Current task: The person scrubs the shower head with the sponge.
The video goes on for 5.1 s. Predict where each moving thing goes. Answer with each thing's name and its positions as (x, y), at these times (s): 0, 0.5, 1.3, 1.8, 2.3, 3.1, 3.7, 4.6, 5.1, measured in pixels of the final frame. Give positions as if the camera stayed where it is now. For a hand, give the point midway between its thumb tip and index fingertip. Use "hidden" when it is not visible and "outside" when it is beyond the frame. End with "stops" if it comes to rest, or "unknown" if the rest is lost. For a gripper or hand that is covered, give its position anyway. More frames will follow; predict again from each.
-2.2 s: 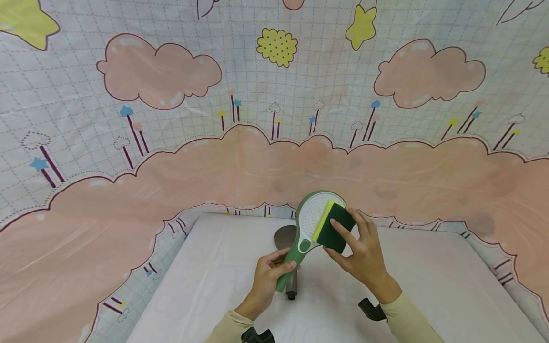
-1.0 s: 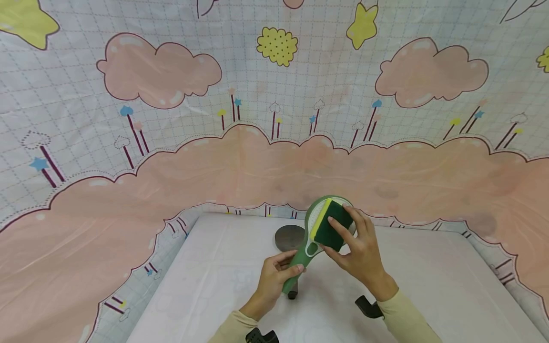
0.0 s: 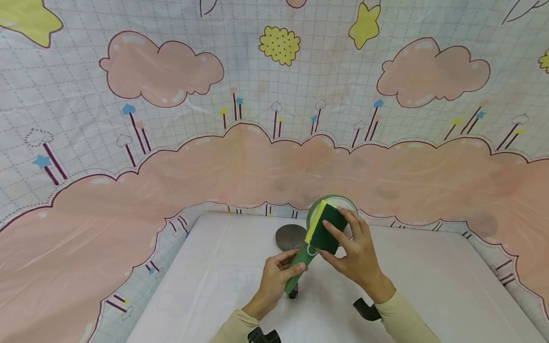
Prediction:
green shower head: (309, 247) (306, 239) (308, 230) (308, 223) (309, 223) (301, 221) stops
green and yellow sponge: (326, 227) (326, 234) (325, 240) (320, 247) (322, 242) (312, 259) (312, 256) (310, 260) (313, 256)
left hand: (298, 257) (296, 254) (295, 248) (293, 244) (293, 243) stops
right hand: (316, 237) (316, 242) (314, 247) (308, 255) (311, 252) (301, 268) (301, 266) (298, 270) (301, 265)

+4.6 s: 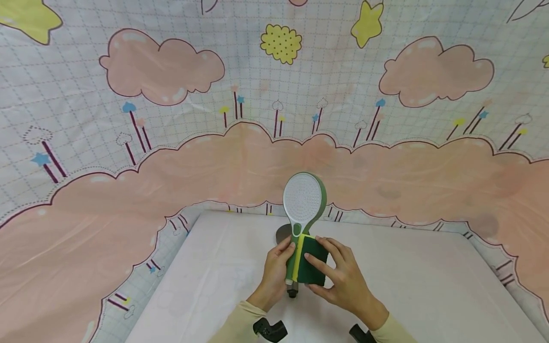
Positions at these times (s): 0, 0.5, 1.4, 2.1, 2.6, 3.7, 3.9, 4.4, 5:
green and yellow sponge: (311, 260) (314, 256) (308, 261) (312, 253) (316, 249) (306, 265) (311, 259) stops
right hand: (299, 271) (302, 266) (297, 271) (301, 263) (305, 260) (296, 275) (299, 270) (301, 268) (300, 273)

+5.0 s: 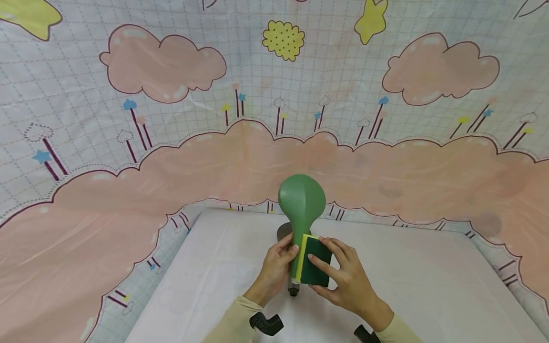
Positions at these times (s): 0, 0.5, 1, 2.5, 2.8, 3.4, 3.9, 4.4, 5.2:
green shower head: (301, 222) (301, 223) (303, 227) (305, 232) (305, 232) (305, 232) (309, 236) (309, 235) (312, 240)
green and yellow sponge: (314, 260) (314, 260) (317, 259) (329, 239) (327, 240) (326, 240) (337, 228) (334, 234) (349, 225)
left hand: (294, 237) (292, 238) (295, 246) (295, 252) (294, 252) (295, 253) (296, 257) (297, 254) (297, 261)
right hand: (302, 272) (303, 271) (306, 269) (317, 248) (315, 250) (315, 249) (326, 236) (323, 242) (339, 233)

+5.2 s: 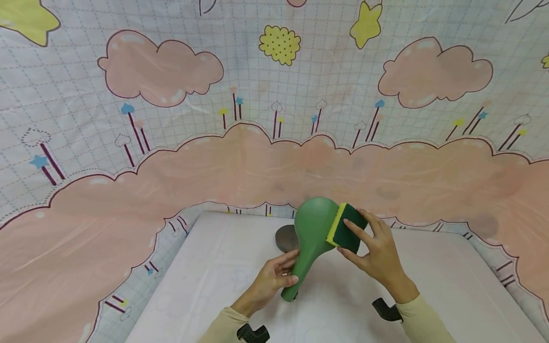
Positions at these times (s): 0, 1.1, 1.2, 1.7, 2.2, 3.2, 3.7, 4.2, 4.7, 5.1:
green shower head: (310, 243) (303, 244) (300, 243) (304, 243) (316, 245) (330, 252) (332, 257) (334, 257) stops
green and yellow sponge: (347, 228) (332, 230) (330, 233) (340, 230) (364, 234) (382, 242) (382, 247) (380, 250) (379, 251) (377, 254)
left hand: (294, 264) (299, 263) (299, 261) (302, 257) (312, 254) (332, 260) (333, 263) (335, 265) (336, 267) (334, 270)
right hand: (336, 236) (323, 238) (321, 241) (330, 238) (353, 241) (368, 246) (370, 252) (368, 255) (367, 257) (365, 258)

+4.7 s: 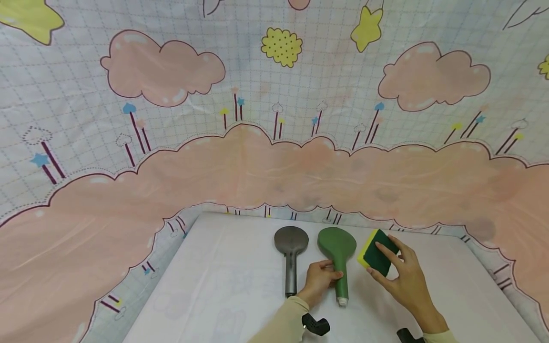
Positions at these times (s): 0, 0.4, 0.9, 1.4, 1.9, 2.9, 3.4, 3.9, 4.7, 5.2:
gray metallic shower head: (292, 254) (292, 254) (292, 254) (292, 254) (292, 254) (294, 255) (295, 255) (296, 244) (305, 233) (308, 233)
green and yellow sponge: (378, 252) (376, 254) (374, 252) (362, 254) (347, 259) (344, 260) (342, 260) (340, 254) (332, 247) (325, 248)
left hand: (334, 268) (333, 271) (323, 265) (297, 259) (281, 261) (287, 269) (287, 268) (290, 262) (294, 254) (295, 256)
right hand: (366, 258) (364, 259) (362, 259) (351, 259) (336, 265) unknown

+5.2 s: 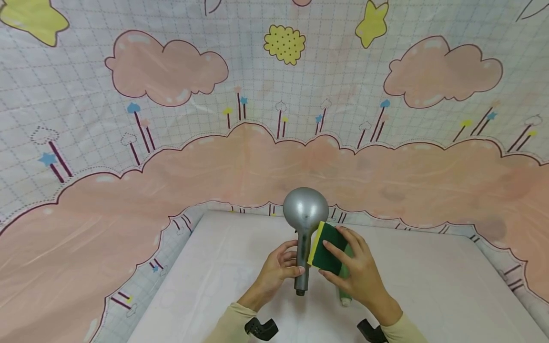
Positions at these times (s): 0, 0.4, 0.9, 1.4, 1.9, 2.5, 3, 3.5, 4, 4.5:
green and yellow sponge: (328, 248) (325, 249) (330, 243) (323, 251) (328, 245) (333, 241) (326, 248) (335, 236) (331, 241) (328, 245)
right hand: (316, 257) (314, 258) (318, 252) (313, 261) (318, 255) (321, 252) (315, 258) (323, 247) (319, 252) (315, 254)

